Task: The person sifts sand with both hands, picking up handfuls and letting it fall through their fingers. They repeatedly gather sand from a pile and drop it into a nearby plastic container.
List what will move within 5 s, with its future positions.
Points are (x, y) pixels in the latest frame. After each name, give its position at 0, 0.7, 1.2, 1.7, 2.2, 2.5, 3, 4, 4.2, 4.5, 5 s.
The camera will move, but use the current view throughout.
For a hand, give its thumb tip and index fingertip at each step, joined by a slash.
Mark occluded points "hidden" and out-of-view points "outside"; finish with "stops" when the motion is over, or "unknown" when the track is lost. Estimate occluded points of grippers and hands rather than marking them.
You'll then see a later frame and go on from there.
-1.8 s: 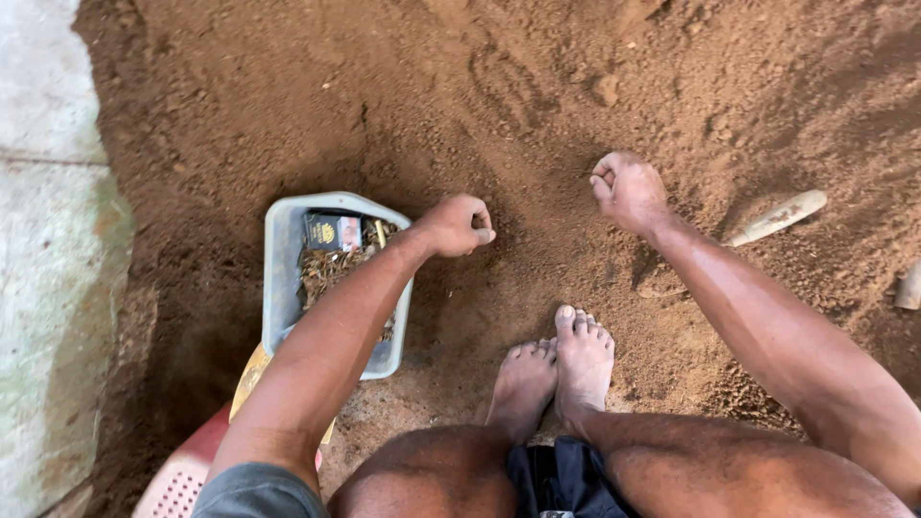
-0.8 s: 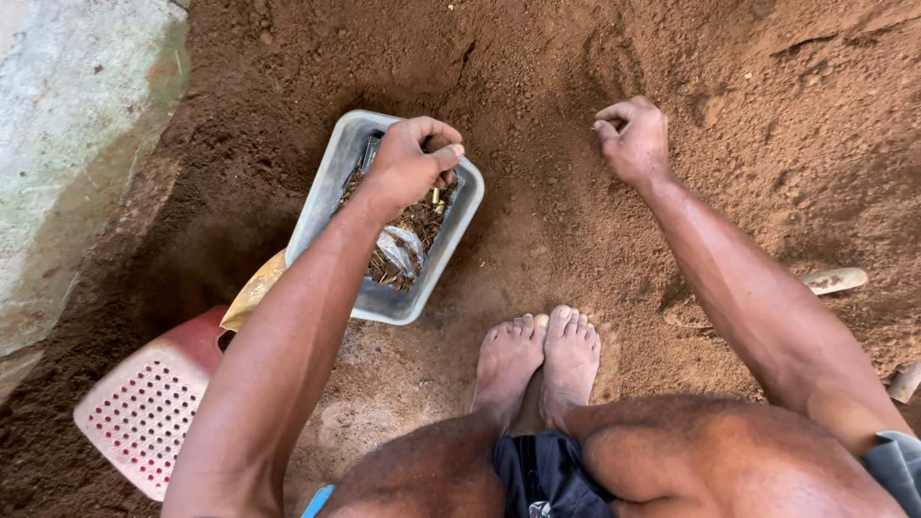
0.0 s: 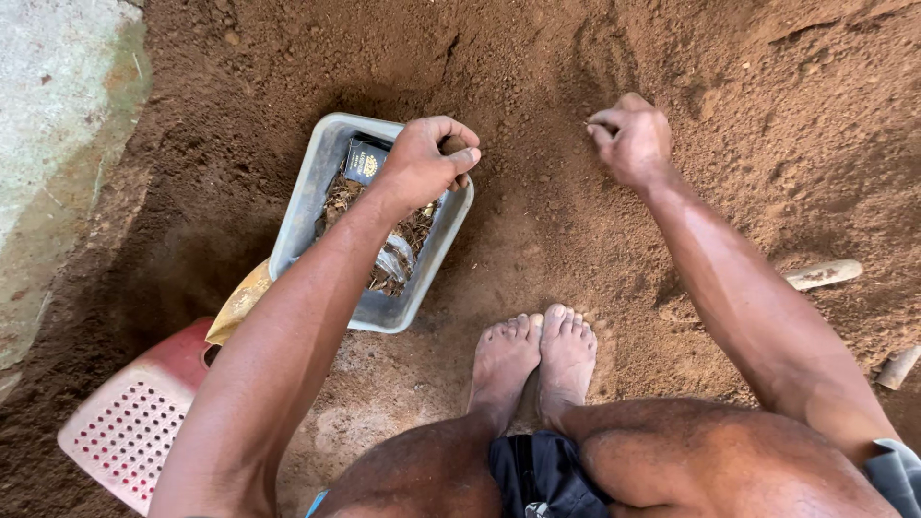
small brown clump of soil: (453, 147) (447, 94) (542, 120) (608, 120) (585, 144) (563, 166) (566, 156) hidden hidden hidden hidden
left hand: (477, 153)/(475, 149) (457, 101)/(463, 76) (571, 117)/(569, 125) (623, 139)/(625, 130) (595, 158)/(596, 148) (565, 179)/(570, 168) (568, 171)/(573, 156) (557, 75)/(558, 71) (499, 20)/(497, 17) (532, 89)/(530, 87) (595, 205)/(594, 183)
right hand: (598, 126)/(595, 125) (568, 117)/(544, 106) (722, 199)/(702, 170) (770, 183)/(748, 185) (695, 173)/(685, 174) (748, 108)/(744, 104) (728, 98)/(723, 98) (610, 112)/(610, 112) (520, 175)/(505, 138) (554, 196)/(535, 177) (731, 201)/(722, 195)

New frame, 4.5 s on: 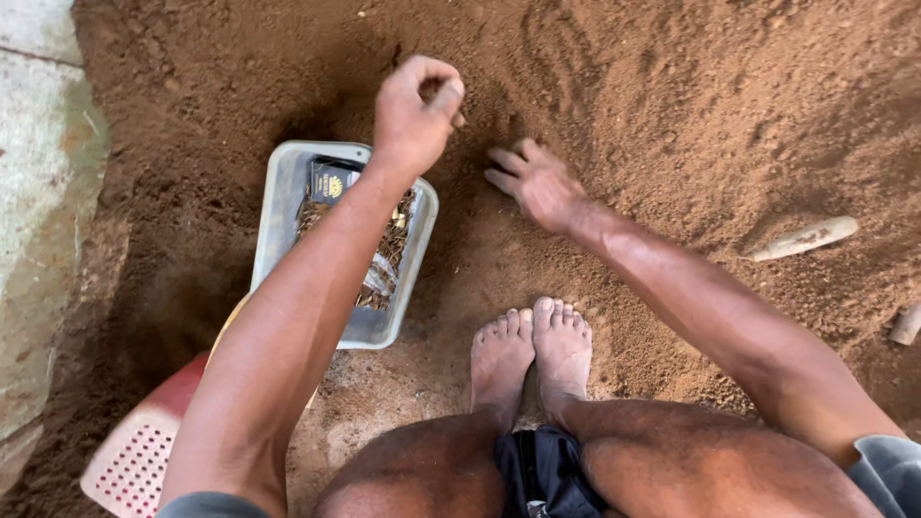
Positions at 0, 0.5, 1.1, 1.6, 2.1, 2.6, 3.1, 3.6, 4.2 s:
left hand: (460, 80)/(457, 78) (560, 184)/(555, 161) (657, 242)/(713, 147) (618, 219)/(648, 226) (689, 118)/(697, 99) (618, 87)/(619, 89) (616, 103)/(606, 104) (581, 191)/(588, 179) (575, 158)/(554, 158)
right hand: (516, 182)/(491, 167) (709, 153)/(697, 149) (776, 148)/(765, 157) (821, 236)/(805, 228) (799, 146)/(791, 154) (782, 142)/(772, 129) (734, 180)/(744, 180) (722, 184)/(722, 180) (667, 184)/(667, 189)

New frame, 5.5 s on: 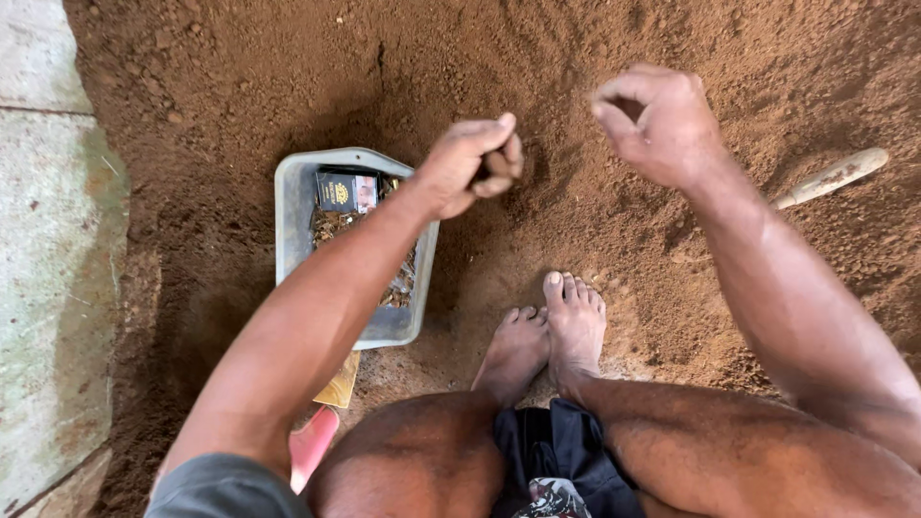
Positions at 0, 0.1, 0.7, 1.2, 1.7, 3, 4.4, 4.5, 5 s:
left hand: (509, 116)/(517, 150) (478, 114)/(479, 147) (240, 221)/(251, 215) (293, 330)/(287, 324) (484, 150)/(489, 141) (423, 120)/(432, 102) (498, 84)/(505, 78) (500, 87)/(506, 80) (500, 92)/(510, 83)
right hand: (610, 113)/(599, 117) (628, 139)/(617, 153) (597, 148)/(596, 145) (619, 89)/(619, 85) (607, 117)/(607, 117) (509, 120)/(503, 114) (600, 135)/(595, 139) (595, 158)/(587, 162) (591, 186)/(588, 187)

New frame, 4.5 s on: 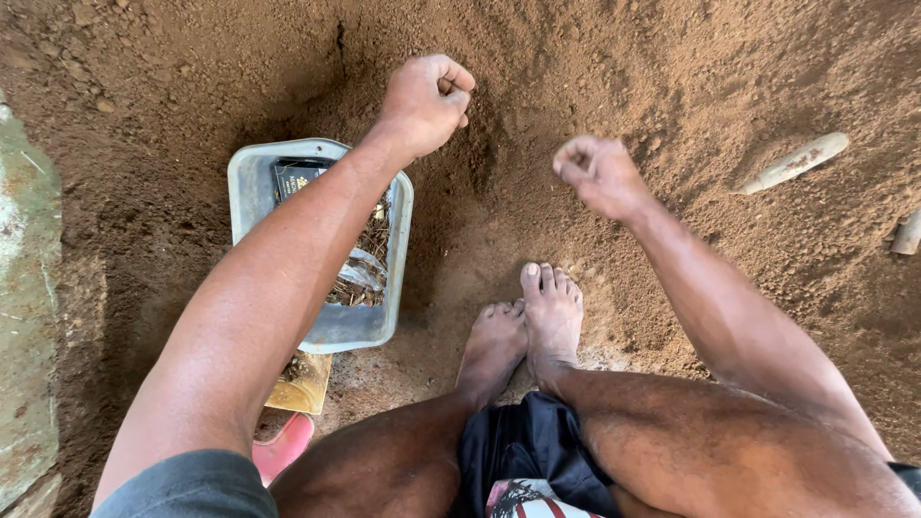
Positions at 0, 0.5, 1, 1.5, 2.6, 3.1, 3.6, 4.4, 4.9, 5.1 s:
left hand: (463, 94)/(468, 87) (463, 100)/(473, 91) (444, 87)/(446, 72) (525, 140)/(492, 53) (573, 95)/(593, 73) (528, 117)/(551, 97) (520, 117)/(543, 104) (540, 125)/(539, 109) stops
right hand: (562, 167)/(555, 171) (559, 194)/(556, 196) (478, 172)/(468, 158) (563, 59)/(574, 32) (712, 126)/(705, 116) (640, 157)/(632, 152) (648, 126)/(636, 125) (613, 104)/(605, 107) (591, 128)/(584, 130) (589, 135)/(589, 132)

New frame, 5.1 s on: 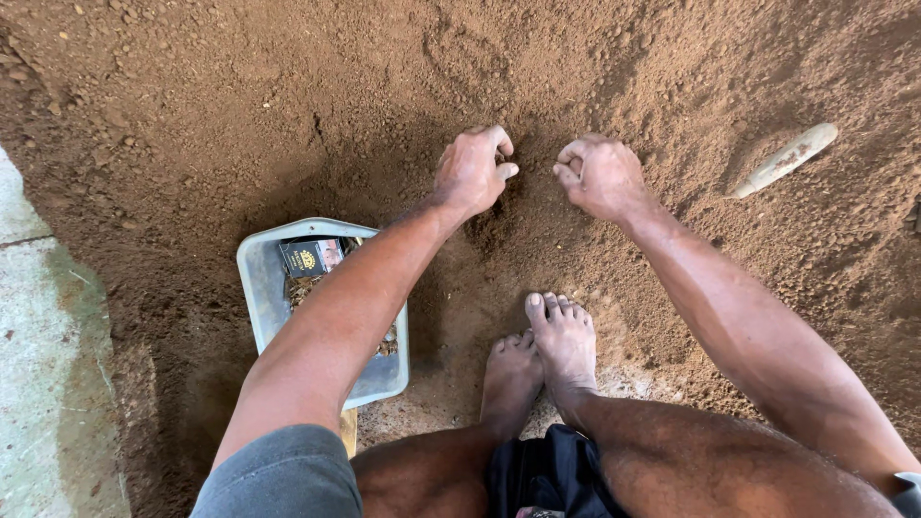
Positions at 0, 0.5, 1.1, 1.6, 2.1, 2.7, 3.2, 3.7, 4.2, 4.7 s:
left hand: (516, 170)/(508, 155) (517, 170)/(509, 160) (520, 173)/(511, 160) (511, 173)/(501, 159) (506, 172)/(498, 160) (504, 174)/(495, 158) (504, 170)/(494, 155) (476, 130)/(466, 120) (401, 96)/(400, 77) (466, 142)/(452, 158)
right hand: (568, 171)/(568, 166) (597, 143)/(591, 141) (579, 145)/(575, 145) (577, 97)/(578, 100) (583, 129)/(572, 125) (582, 105)/(580, 106) (581, 98)/(581, 99) (582, 106)/(576, 107) (390, 259)/(372, 249) (547, 209)/(506, 192)

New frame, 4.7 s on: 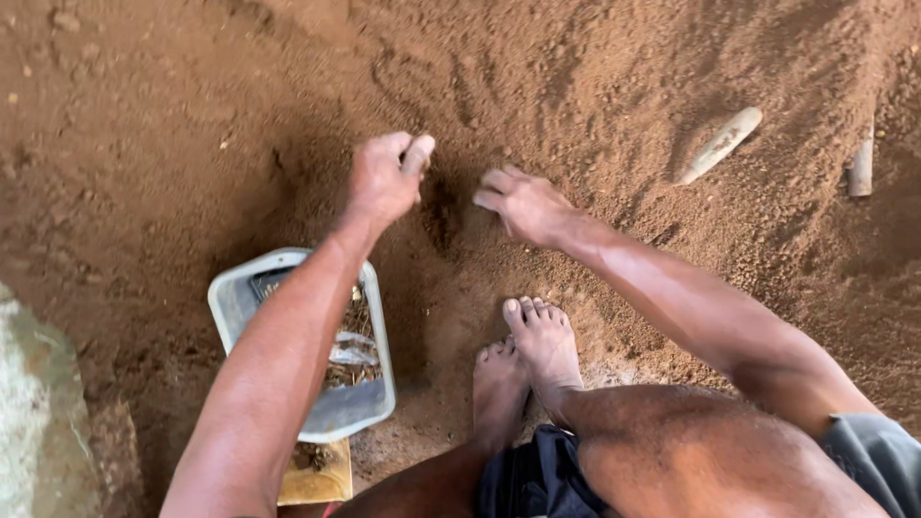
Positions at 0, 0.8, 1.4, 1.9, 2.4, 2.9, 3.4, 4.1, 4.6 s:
left hand: (433, 147)/(423, 164) (629, 188)/(631, 113) (509, 201)/(534, 183) (517, 112)/(517, 109) (515, 124)/(502, 140) (520, 165)/(510, 177) (491, 177)/(480, 154) (484, 163)/(475, 149) (478, 161)/(470, 151)
right hand: (518, 203)/(479, 192) (689, 175)/(674, 186) (657, 167)/(646, 176) (633, 174)/(625, 169) (581, 239)/(579, 245) (595, 219)/(592, 220) (563, 106)/(555, 110) (560, 83)/(553, 82) (555, 97)/(554, 96)

